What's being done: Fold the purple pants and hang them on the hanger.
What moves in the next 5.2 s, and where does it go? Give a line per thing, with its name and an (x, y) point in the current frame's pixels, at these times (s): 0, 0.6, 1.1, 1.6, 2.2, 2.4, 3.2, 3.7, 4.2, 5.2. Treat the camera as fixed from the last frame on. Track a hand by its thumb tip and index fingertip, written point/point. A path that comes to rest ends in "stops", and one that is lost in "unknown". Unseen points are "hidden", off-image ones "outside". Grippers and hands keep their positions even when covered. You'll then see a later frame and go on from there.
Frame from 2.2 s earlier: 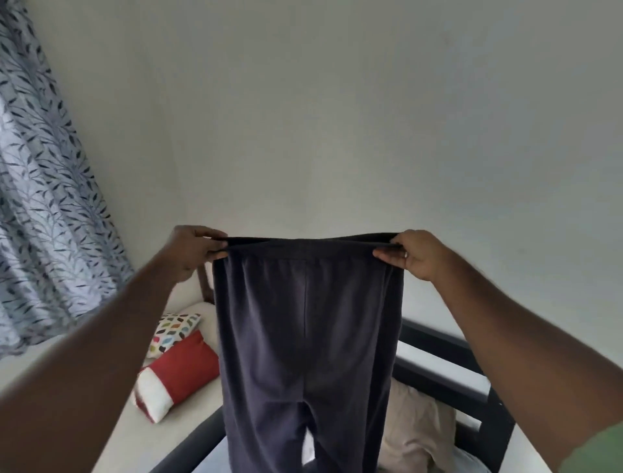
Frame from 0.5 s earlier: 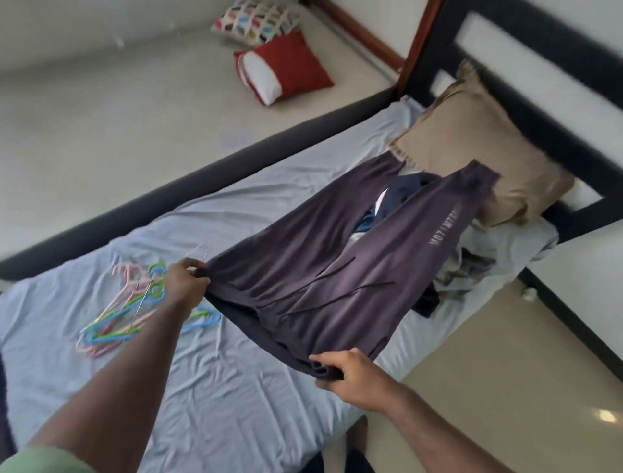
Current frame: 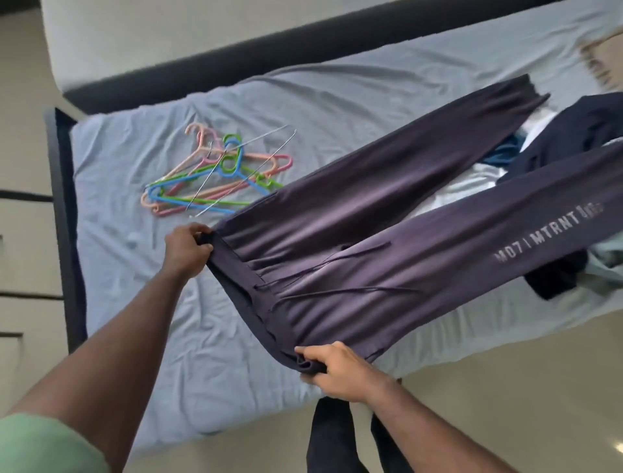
purple sweatpants: (399, 249) (356, 259) (370, 266) (355, 238) (369, 247) (384, 259) (413, 279) (425, 279) (421, 277) (459, 237)
left hand: (204, 250)/(209, 234) (208, 294)/(202, 279) (228, 281)/(218, 270) (224, 263)/(209, 249) (221, 278)/(212, 276) (228, 310)/(224, 305) (275, 410)/(282, 394) (370, 354)/(359, 345) (486, 248)/(469, 245) (526, 178)/(535, 158)
right hand: (302, 376)/(297, 344) (282, 370)/(268, 356) (340, 237)/(340, 240) (342, 174)/(337, 170) (366, 173)/(367, 171) (392, 193)/(394, 190) (453, 309)/(453, 307) (470, 297)/(462, 291) (575, 195)/(565, 188) (495, 154)/(510, 138)

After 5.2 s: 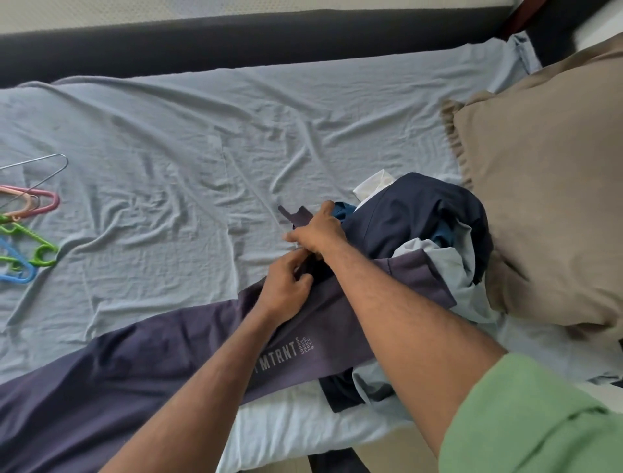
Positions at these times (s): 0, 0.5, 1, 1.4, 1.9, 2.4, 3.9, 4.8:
purple sweatpants: (180, 356) (195, 360) (199, 370) (197, 374) (199, 357) (201, 358) (36, 442) (22, 460)
left hand: (302, 278)/(322, 252) (305, 324)/(312, 322) (320, 382)/(340, 373) (364, 337)/(354, 306) (399, 276)/(393, 271) (389, 281)/(369, 273) outside outside
right hand: (286, 235)/(321, 212) (388, 243)/(393, 233) (440, 305)/(436, 302) (434, 293)/(445, 294) (432, 291)/(445, 288) (415, 289)/(438, 278) (25, 462)/(28, 462) outside

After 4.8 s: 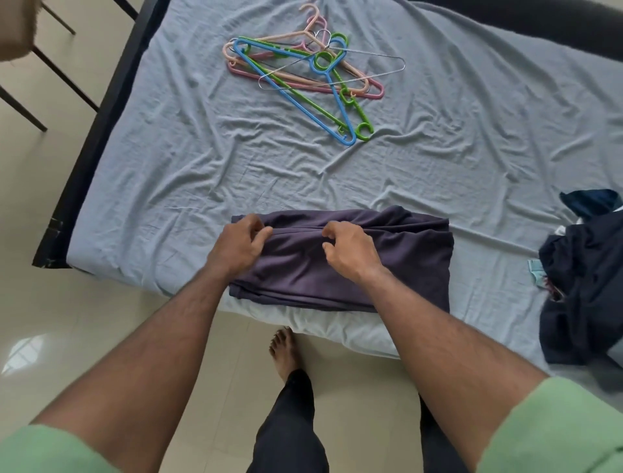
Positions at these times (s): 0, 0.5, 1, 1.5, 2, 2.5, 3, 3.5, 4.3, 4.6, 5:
purple sweatpants: (326, 268) (329, 252) (329, 252) (329, 252) (329, 252) (329, 252) (329, 252) (329, 252) (337, 254) (333, 253) (261, 245)
metal wire hanger: (331, 68) (331, 68) (331, 68) (340, 98) (336, 125) (296, 170) (245, 193) (203, 223) (221, 250) (224, 256) (223, 281)
left hand: (270, 228)/(262, 234) (259, 140)/(251, 160) (269, 73)/(264, 91) (264, 68)/(260, 84) (278, 87)/(272, 98) (255, 117)/(251, 141) (176, 159)/(189, 171) (153, 200)/(154, 218) (182, 233)/(179, 250) (182, 241)/(182, 255) (168, 255)/(168, 258)
right hand: (326, 243)/(324, 233) (292, 155)/(289, 156) (322, 101)/(320, 105) (306, 75)/(311, 86) (335, 110)/(344, 94) (296, 147)/(294, 134) (230, 180)/(225, 167) (242, 236)/(240, 227) (272, 297)/(259, 241) (281, 281)/(262, 233) (214, 266)/(195, 212)

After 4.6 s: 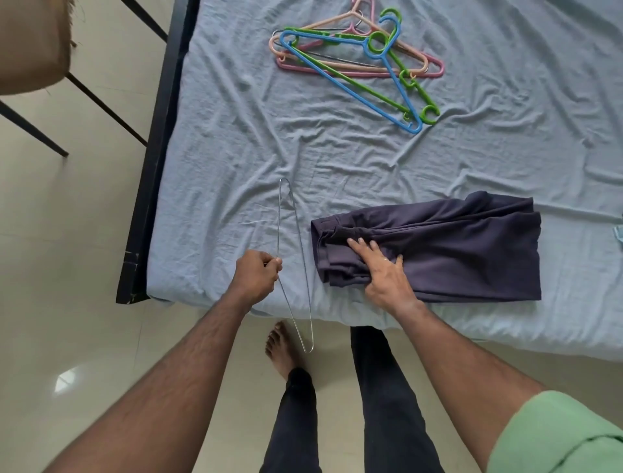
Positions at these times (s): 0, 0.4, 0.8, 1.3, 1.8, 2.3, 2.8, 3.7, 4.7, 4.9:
purple sweatpants: (428, 249) (365, 252) (363, 256) (362, 261) (351, 260) (340, 251) (346, 259) (328, 251) hidden hidden
metal wire hanger: (293, 263) (293, 292) (249, 284) (271, 272) (294, 263) (335, 245) (369, 248) (347, 233) hidden hidden
left hand: (276, 259)/(280, 273) (264, 275)/(269, 279) (236, 262)/(244, 274) (273, 259)/(278, 274) (276, 243)/(268, 251) (265, 277)/(246, 288) (278, 270)/(258, 245) (309, 260)/(316, 259) unknown
right hand: (378, 285)/(350, 238) (315, 280)/(292, 228) (304, 280)/(277, 253) (286, 303)/(269, 279) (289, 272)/(285, 282) (338, 258)/(334, 267) (368, 259)/(360, 260) (335, 235)/(326, 243) unknown

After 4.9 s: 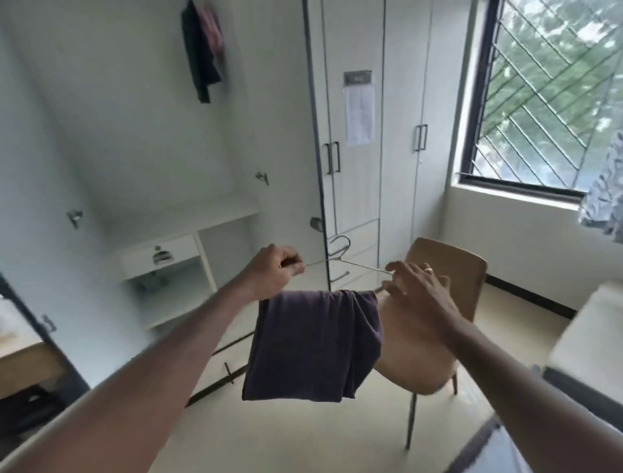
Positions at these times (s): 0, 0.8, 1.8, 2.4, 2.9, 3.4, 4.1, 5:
purple sweatpants: (311, 343) (166, 188) (147, 88) (155, 61) (161, 42) (172, 42) (175, 45) (167, 41)
metal wire hanger: (341, 269) (168, 129) (143, 36) (146, 10) outside outside (157, 1) (148, 7)
left hand: (302, 268)/(300, 276) (121, 131)/(108, 113) (133, 77)/(124, 78) (151, 46)/(152, 30) (138, 36)/(136, 29) (146, 35)/(144, 30) (157, 42)/(156, 38) (167, 50)/(163, 54)
right hand: (385, 282)/(385, 270) (221, 125)/(231, 139) (174, 36)/(184, 43) (166, 9)/(173, 16) outside outside outside (187, 31)/(194, 39)

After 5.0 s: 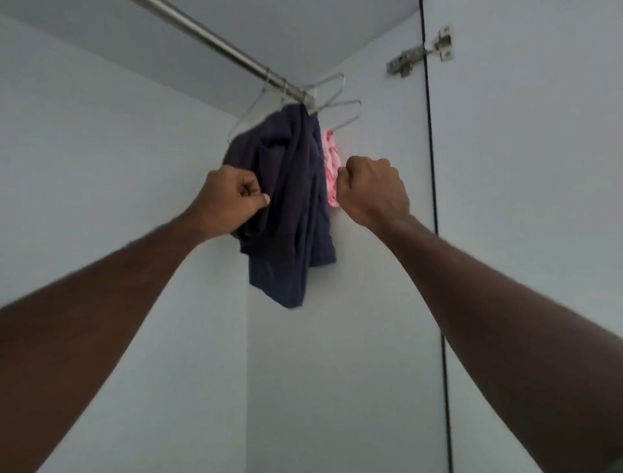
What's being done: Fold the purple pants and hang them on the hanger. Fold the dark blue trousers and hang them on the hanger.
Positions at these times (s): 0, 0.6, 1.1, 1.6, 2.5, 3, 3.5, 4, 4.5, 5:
left hand: (263, 201)/(254, 207) outside unknown
right hand: (346, 167)/(354, 186) outside unknown

